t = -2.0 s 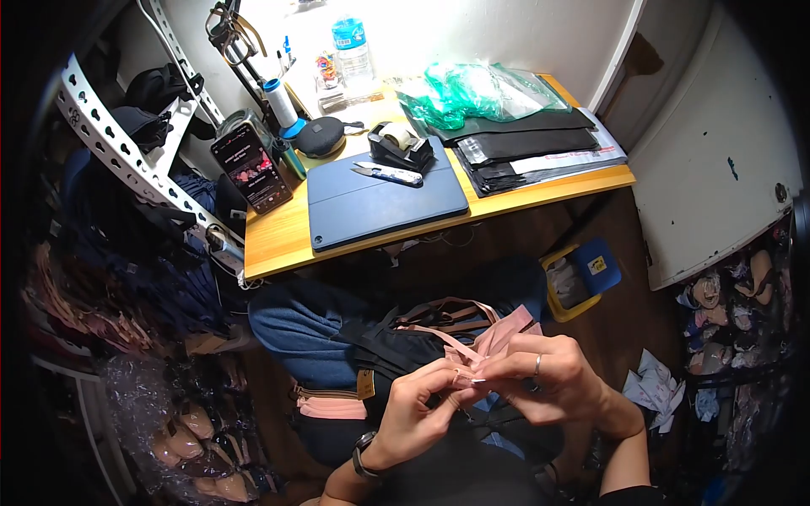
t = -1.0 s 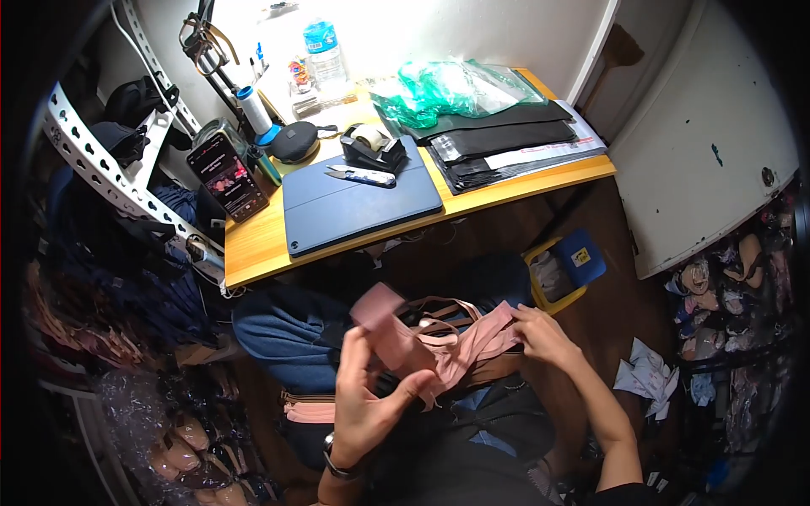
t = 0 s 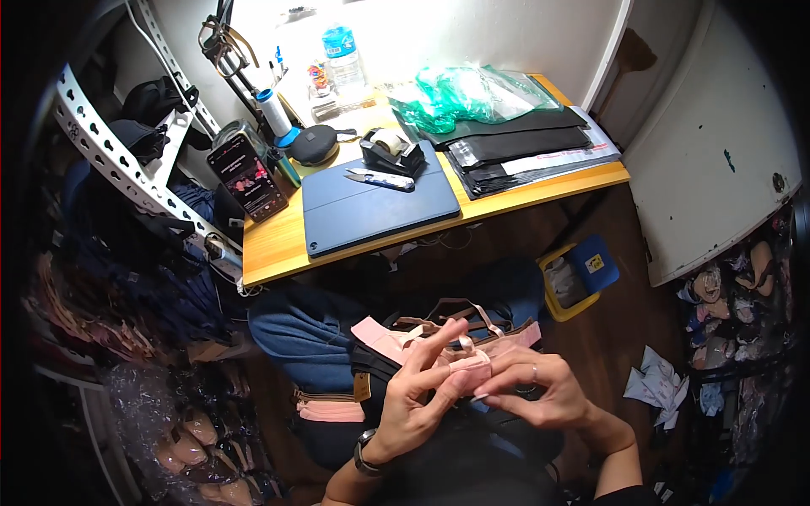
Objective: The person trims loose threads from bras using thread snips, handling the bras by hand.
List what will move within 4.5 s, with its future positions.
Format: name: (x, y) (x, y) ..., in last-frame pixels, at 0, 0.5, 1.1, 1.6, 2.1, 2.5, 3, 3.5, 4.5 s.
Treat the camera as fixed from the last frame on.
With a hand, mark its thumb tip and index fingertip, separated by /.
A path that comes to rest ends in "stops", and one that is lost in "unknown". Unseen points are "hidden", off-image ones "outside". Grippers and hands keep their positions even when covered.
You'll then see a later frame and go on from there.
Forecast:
pink bra: (463, 367) (449, 367) (451, 368) (454, 367) (457, 368) (441, 364) (431, 340) (407, 333) (407, 333)
pink bra: (510, 340) (510, 340) (510, 340) (510, 340) (510, 340) (504, 345) (496, 358) (459, 378) (449, 365)
small razor blade: (480, 397) (469, 371) (467, 381) (479, 385) (489, 385) (496, 383) (504, 381) (512, 378) (459, 377)
left hand: (468, 380)/(478, 365) (473, 393)/(477, 383) (468, 395)/(472, 383) (472, 394)/(479, 382) (475, 394)/(484, 388) (460, 380)/(470, 373) (436, 359)/(438, 344) (464, 388)/(477, 377) (463, 390)/(470, 378)
right hand: (494, 399)/(486, 389) (487, 380)/(475, 364) (489, 385)/(473, 373) (500, 391)/(484, 379) (505, 392)/(493, 382) (536, 335)/(533, 328) (530, 373)/(527, 370) (511, 388)/(507, 376) (486, 380)/(467, 368)

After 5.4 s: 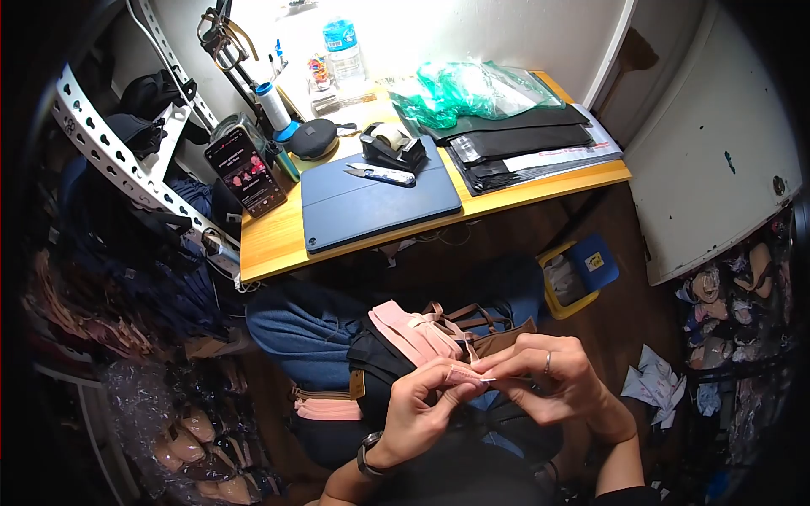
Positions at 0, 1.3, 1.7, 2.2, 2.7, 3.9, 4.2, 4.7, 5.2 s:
pink bra: (456, 363) (442, 328) (442, 328) (442, 328) (442, 328) (442, 328) (442, 328) hidden hidden
brown bra: (499, 342) (465, 372) (455, 375) (452, 377) (458, 378) (446, 352) (430, 342) (443, 318) (443, 318)
brown bra: hidden hidden hidden hidden hidden (490, 370) (489, 369) (476, 361) (461, 363)
small razor blade: (487, 379) (495, 397) (460, 370) (458, 371) (471, 379) hidden hidden (483, 397) (472, 370)
left hand: (475, 387)/(480, 379) (469, 381)/(476, 373) (468, 389)/(471, 375) (468, 389)/(472, 376) (470, 392)/(473, 380) (453, 360)/(463, 347) (433, 343)/(444, 325) (483, 376)/(495, 371) (472, 390)/(480, 379)
right hand: (502, 387)/(490, 379) (506, 400)/(498, 392) (480, 375)/(468, 363) (479, 375)/(467, 364) (489, 383)/(478, 374) (533, 375)/(535, 370) (535, 375)/(536, 369) (498, 396)/(494, 389) (489, 378)/(481, 362)

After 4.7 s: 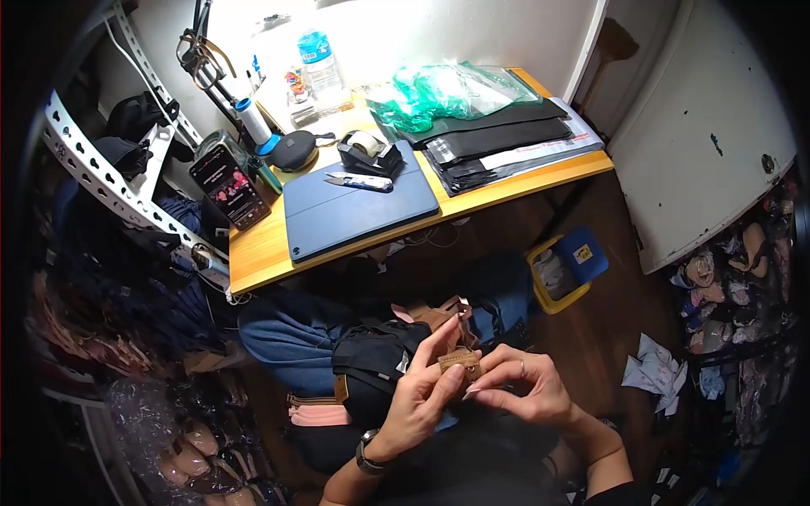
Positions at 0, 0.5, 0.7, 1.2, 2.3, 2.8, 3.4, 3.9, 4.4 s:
brown bra: (459, 359) (442, 362) (440, 362) (440, 361) (447, 364) (441, 353) (426, 319) stops
brown bra: hidden hidden hidden hidden hidden (496, 369) (478, 362) (447, 374) (439, 368)
small razor blade: (468, 395) (452, 369) (448, 369) (448, 370) (471, 380) hidden hidden (470, 367) (444, 372)
left hand: (466, 375)/(479, 369) (456, 388)/(463, 378) (454, 386)/(460, 374) (455, 388)/(460, 376) (458, 388)/(463, 381) (451, 373)/(459, 363) (461, 367)/(469, 347) (457, 389)/(464, 373) (454, 387)/(456, 377)
right hand: (484, 394)/(478, 387) (470, 375)/(459, 360) (467, 375)/(453, 362) (466, 376)/(453, 362) (487, 385)/(475, 377) (536, 351)/(535, 346) (500, 380)/(494, 370) (482, 376)/(473, 363) (465, 377)/(451, 363)

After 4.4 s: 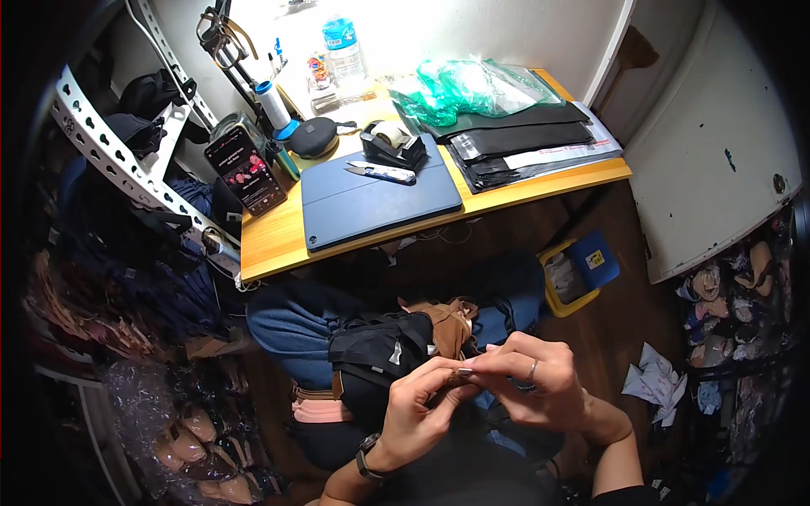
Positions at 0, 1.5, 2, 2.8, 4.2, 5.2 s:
brown bra: (457, 367) (458, 356) (440, 324) stops
black bra: hidden (514, 351) (489, 366) (461, 375) (472, 377) (438, 324)
black bra: hidden hidden hidden hidden (503, 360) (482, 368)
left hand: (471, 386)/(474, 377) (467, 377)/(474, 366) (486, 382)/(487, 372) (470, 388)/(474, 376) (477, 386)/(484, 377) (469, 360)/(489, 365)
right hand: (484, 377)/(473, 363) (542, 334)/(539, 327) (510, 376)/(503, 373) (484, 375)/(476, 361) (517, 352)/(512, 342) (490, 405)/(486, 391)

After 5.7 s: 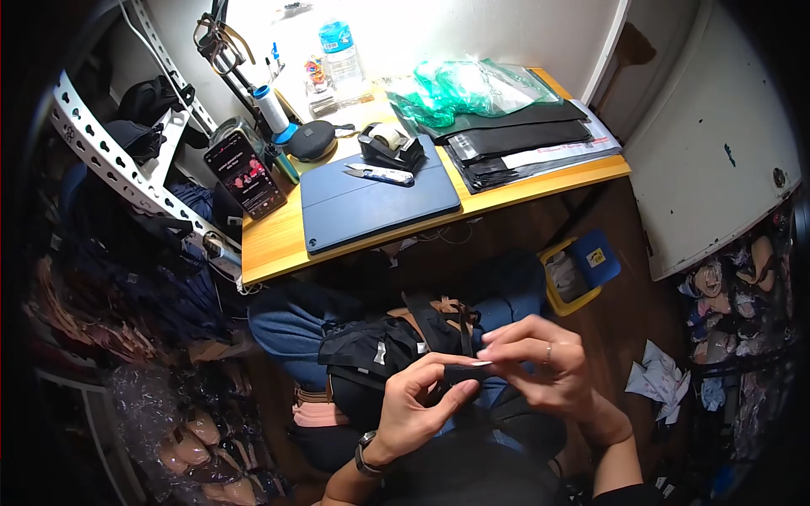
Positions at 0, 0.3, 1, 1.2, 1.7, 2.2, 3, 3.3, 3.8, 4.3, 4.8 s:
black bra: (462, 374) (456, 372) (458, 377) (459, 377) (463, 376) (460, 372) (437, 324) stops
black bra: hidden hidden hidden hidden hidden (509, 357) (467, 379) (460, 375) (455, 375) (456, 379) (461, 379)
small razor blade: (481, 363) (461, 365) (466, 374) (471, 376) (483, 377) (482, 388) (480, 404) (465, 365) (457, 369) (466, 378) (482, 379)
right hand: (492, 372)/(485, 358) (477, 371)/(470, 356) (487, 380)/(474, 369) (491, 384)/(479, 373) (498, 383)/(485, 374) (536, 340)/(538, 334) (494, 400)/(484, 394) (487, 369)/(475, 356) (479, 373)/(466, 361) (488, 381)/(474, 372) (499, 383)/(485, 373)

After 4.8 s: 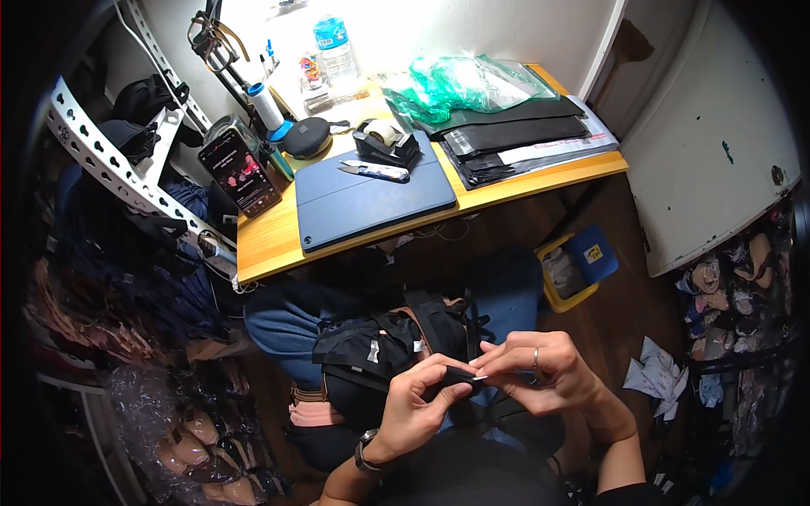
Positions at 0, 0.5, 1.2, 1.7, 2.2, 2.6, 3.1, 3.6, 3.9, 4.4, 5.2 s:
black bra: (458, 377) (434, 367) (421, 376) (411, 378) (408, 372) (427, 368) (441, 369) (459, 350) (458, 345) (465, 350) (492, 372)
thread snips: (376, 171) (376, 171) (376, 171) (376, 171) (409, 201) (442, 348) (454, 360) (480, 342) (480, 364) (480, 373) (527, 372)
small razor blade: (480, 377) (439, 249) (372, 216) (337, 199) stops
left hand: (470, 386)/(473, 378) (443, 373)/(448, 367) (432, 372)/(445, 362) (416, 372)/(433, 361) (414, 368)/(425, 353) (431, 378)/(426, 346) (448, 385)/(444, 351) (452, 374)/(442, 338) (453, 365)/(443, 324) (457, 372)/(452, 321) (471, 388)/(475, 363)
right hand: (496, 381)/(482, 371) (452, 255)/(444, 241) (294, 205)/(275, 186) (333, 178)/(324, 160) (429, 205)/(417, 198) (459, 355)/(461, 332) (465, 363)/(469, 346) (471, 358)/(467, 334) (494, 371)/(488, 342) (492, 386)/(495, 365) (500, 384)/(493, 364)

